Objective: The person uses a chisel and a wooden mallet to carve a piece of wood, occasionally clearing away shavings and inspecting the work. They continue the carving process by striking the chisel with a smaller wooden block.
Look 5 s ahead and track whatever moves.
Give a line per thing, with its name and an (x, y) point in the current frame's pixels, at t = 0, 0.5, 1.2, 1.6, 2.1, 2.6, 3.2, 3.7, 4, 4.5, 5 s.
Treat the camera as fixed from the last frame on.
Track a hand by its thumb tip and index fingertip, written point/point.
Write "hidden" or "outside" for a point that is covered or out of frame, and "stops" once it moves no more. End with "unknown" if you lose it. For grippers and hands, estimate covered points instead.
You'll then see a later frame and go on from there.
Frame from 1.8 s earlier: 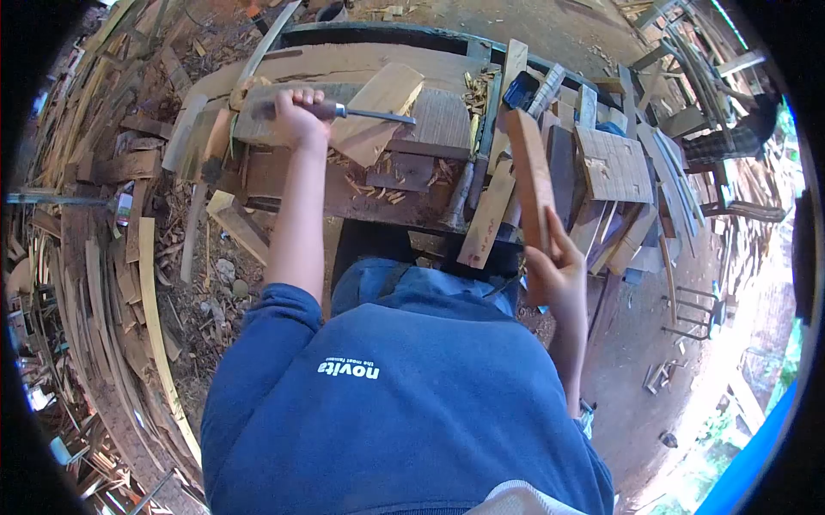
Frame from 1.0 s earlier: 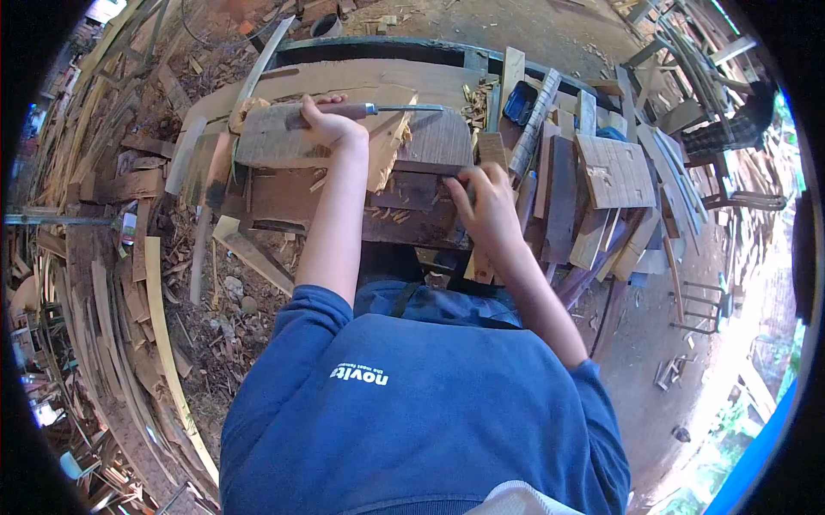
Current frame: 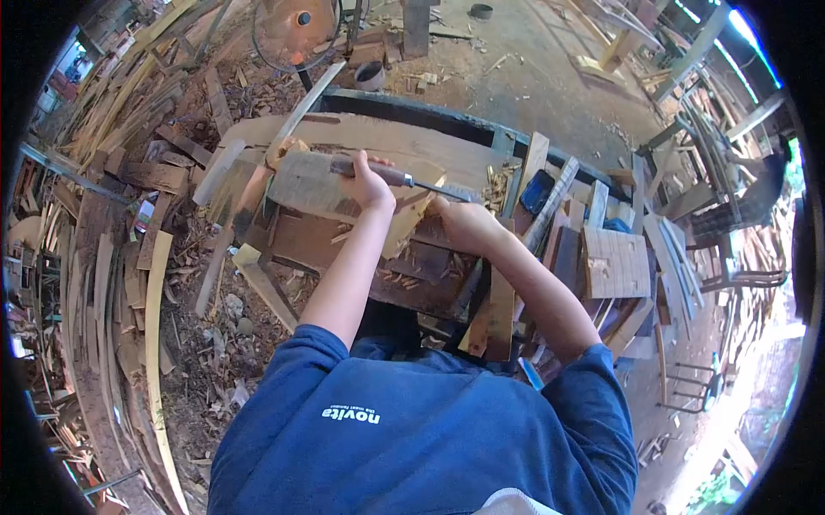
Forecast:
wooden-handled chisel: (402, 179) (401, 180) (400, 179) (395, 180) (391, 179) (392, 180) (391, 177) (391, 178) (384, 172) (396, 204) (401, 202)
short pale wood board with a chipped edge: (410, 212) (410, 210) (408, 209) (404, 212) (403, 212) (401, 213) (402, 211) (399, 210) (398, 209) (411, 194) (419, 191)
left hand: (359, 149)/(355, 157) (362, 151)/(358, 157) (363, 152)/(359, 158) (353, 154)/(357, 161) (342, 159)/(348, 167) (342, 159)/(349, 167) (341, 157)/(350, 164) (342, 153)/(354, 160) (338, 137)/(346, 146) (395, 222)/(384, 195) (384, 220)/(384, 206)
right hand: (442, 218)/(442, 204) (435, 212)/(442, 204) (447, 214)/(436, 198) (439, 209)/(440, 202) (440, 208)/(441, 206) (432, 209)/(439, 212) (435, 199)/(427, 208) (424, 197)/(412, 211) (430, 195)/(415, 204) (432, 193)/(420, 203) (426, 196)/(415, 210)

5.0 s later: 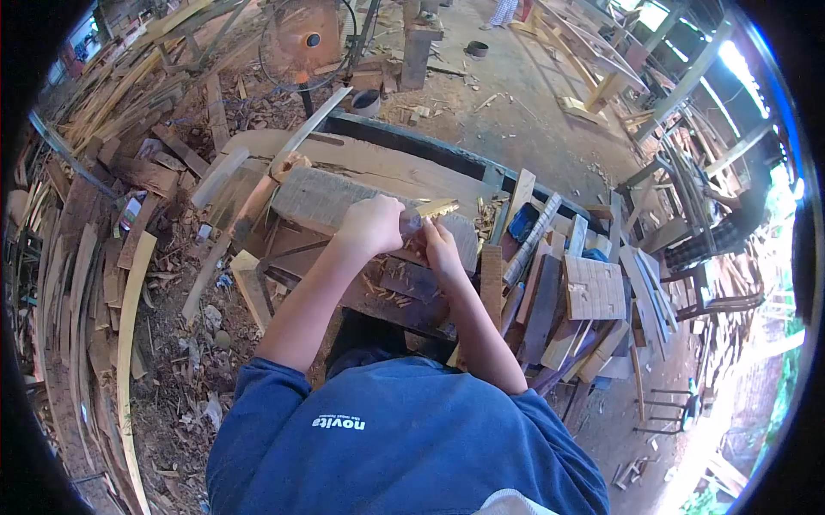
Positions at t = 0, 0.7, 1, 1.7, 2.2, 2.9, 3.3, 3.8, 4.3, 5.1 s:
wooden-handled chisel: (409, 221) (409, 214) (409, 216) (410, 220) (387, 194) (417, 215) (399, 203) (442, 177) (456, 153) (457, 141)
short pale wood board with a chipped edge: (425, 212) (426, 208) (426, 209) (426, 212) (401, 181) (422, 201) (415, 227) (422, 227) stops
left hand: (393, 236)/(392, 224) (391, 235)/(391, 221) (391, 236)/(392, 221) (392, 239)/(393, 225) (392, 222)/(379, 212) (411, 238)/(402, 223) (422, 216)/(401, 209) (455, 132)/(447, 148) (482, 147)/(473, 160) (480, 132)/(471, 143)
right hand: (426, 219)/(415, 231) (426, 213)/(417, 233) (433, 213)/(423, 231) (428, 223)/(421, 238) (438, 228)/(452, 210) (423, 284)/(423, 268) (485, 303)/(492, 290) (474, 328)/(505, 299) (475, 331)/(507, 299) unknown

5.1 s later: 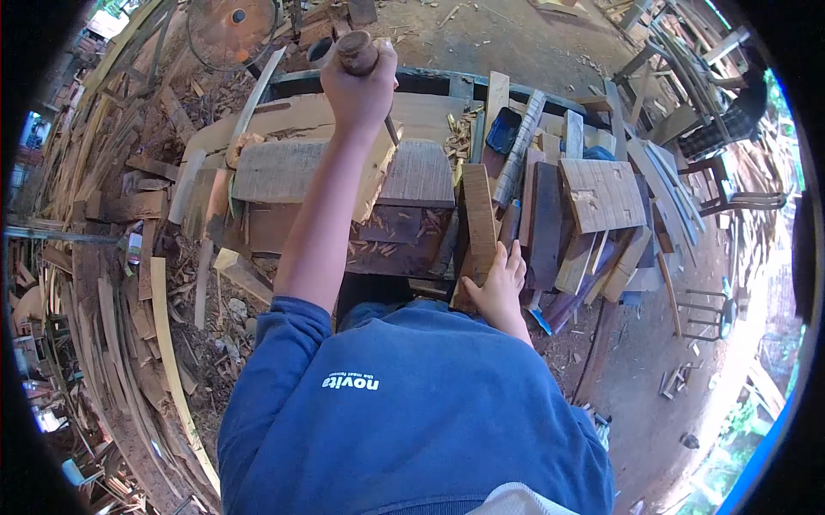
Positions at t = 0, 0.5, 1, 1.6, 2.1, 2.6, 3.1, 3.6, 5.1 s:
wooden-handled chisel: (363, 64) (368, 62) (378, 53) (385, 55) (368, 59) (319, 133) (313, 143) (346, 130) (346, 126)
long brown wooden block (mallet): (480, 223) (480, 224) (523, 91) outside (482, 28) (458, 203) (442, 208) (411, 250) (411, 250)
left hand: (389, 44)/(382, 61) (390, 50)/(386, 59) (398, 47)/(388, 53) (404, 52)/(393, 47) (392, 55)/(383, 58) (286, 100)/(285, 118) (254, 135)/(267, 144) (291, 125)/(304, 130) (299, 116)/(306, 122)

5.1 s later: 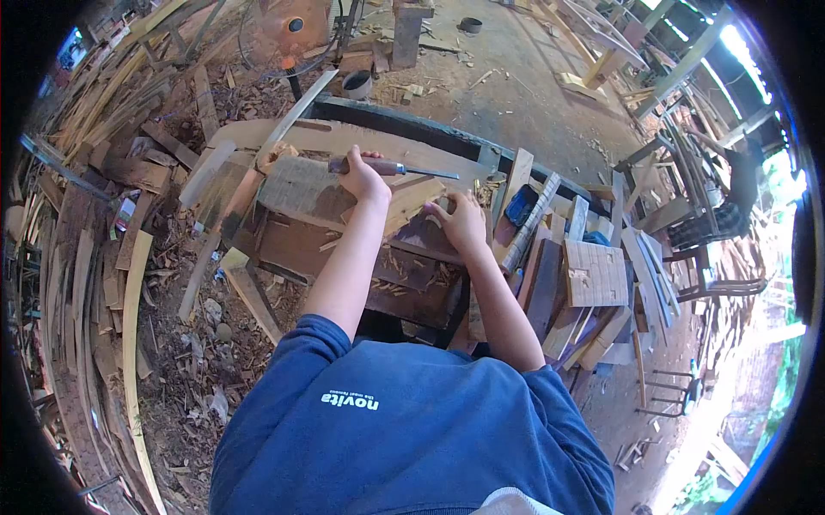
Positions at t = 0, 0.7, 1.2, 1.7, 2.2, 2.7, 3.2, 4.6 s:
wooden-handled chisel: (392, 169) (392, 168) (392, 170) (394, 175) (397, 175) (398, 176) (462, 149) (473, 127)
short pale wood board with a chipped edge: (406, 205) (408, 204) (411, 207) (416, 207) (415, 217) (415, 217) (415, 217) (418, 236)
left hand: (352, 145)/(356, 154) (352, 147)/(353, 154) (352, 150)/(356, 156) (353, 156)/(357, 164) (361, 156)/(356, 161) (370, 153)/(364, 154) (482, 152)/(477, 152) (502, 133)/(477, 124)
right hand: (428, 208)/(453, 192) (433, 204)/(443, 195) (446, 197)/(448, 195) (443, 208)/(447, 198) (454, 195)/(462, 188) (466, 200)/(465, 196) stops

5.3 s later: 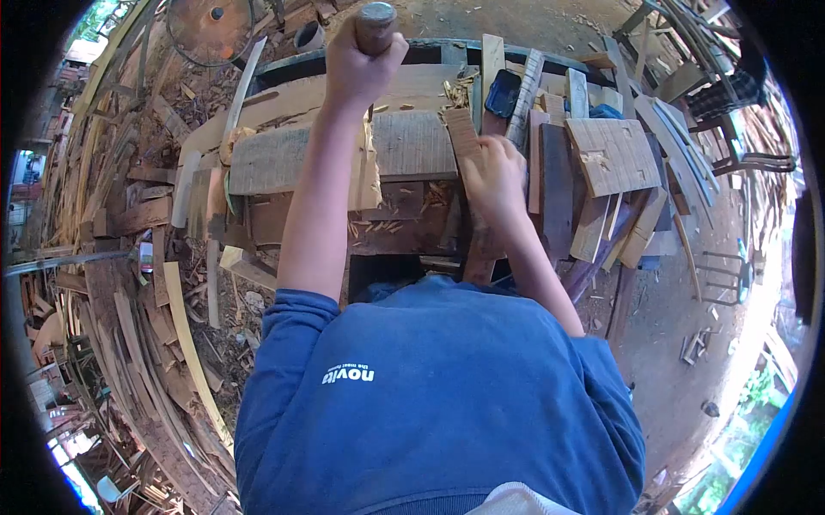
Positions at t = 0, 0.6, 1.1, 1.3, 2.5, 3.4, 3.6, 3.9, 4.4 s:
wooden-handled chisel: (375, 35) (360, 23) (381, 50) (270, 89) (339, 215) (330, 250) (326, 256) (332, 257) (273, 230)
long brown wooden block (mallet): (469, 157) (472, 167) (498, 115) (469, 101) (480, 196) (454, 205) stops
short pale wood board with a chipped edge: (365, 165) (362, 171) (342, 178) (337, 182) (355, 153) (391, 248) (391, 254) (397, 261) (413, 181)
left hand: (397, 39)/(386, 31) (380, 22)/(366, 23) (388, 51)/(372, 35) (285, 59)/(274, 68) (349, 174)/(338, 170) (356, 269)/(376, 223) (350, 288)/(388, 238) (347, 294)/(401, 241) (280, 198)/(283, 205)
right hand: (472, 161)/(484, 140) (470, 226)/(501, 187) (493, 176)/(513, 145) (477, 169)/(499, 128) (476, 234)/(494, 213) (411, 277)/(401, 288) (416, 300)/(405, 306) (420, 311)/(404, 311) (432, 188)/(424, 212)

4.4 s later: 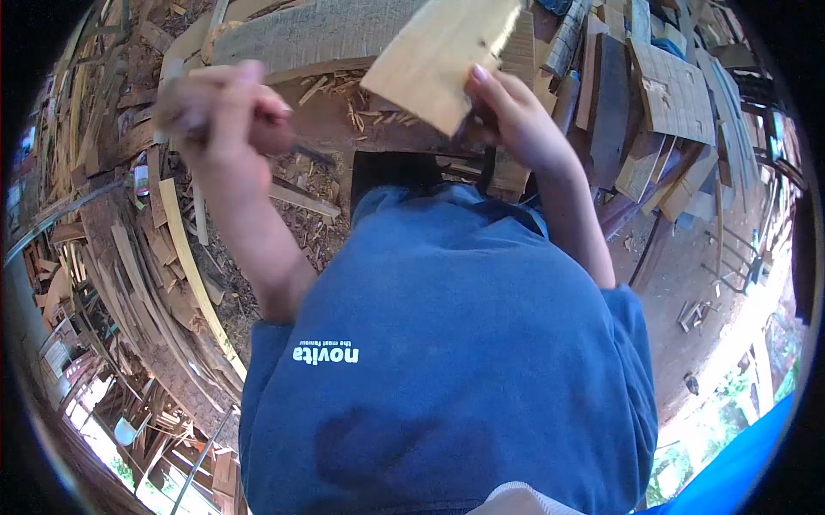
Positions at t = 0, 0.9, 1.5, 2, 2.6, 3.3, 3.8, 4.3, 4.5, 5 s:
wooden-handled chisel: (232, 122) outside outside outside outside outside outside outside outside outside
long brown wooden block (mallet): (520, 62) (520, 62) (520, 62) (581, 52) hidden hidden hidden hidden hidden hidden
short pale wood board with a chipped edge: (445, 54) (428, 28) stops
left hand: (242, 75)/(248, 84) outside outside outside outside outside outside outside outside outside
right hand: (471, 69)/(455, 101) (505, 115)/(536, 83) (497, 138)/(546, 98) (605, 98)/(573, 64) unknown

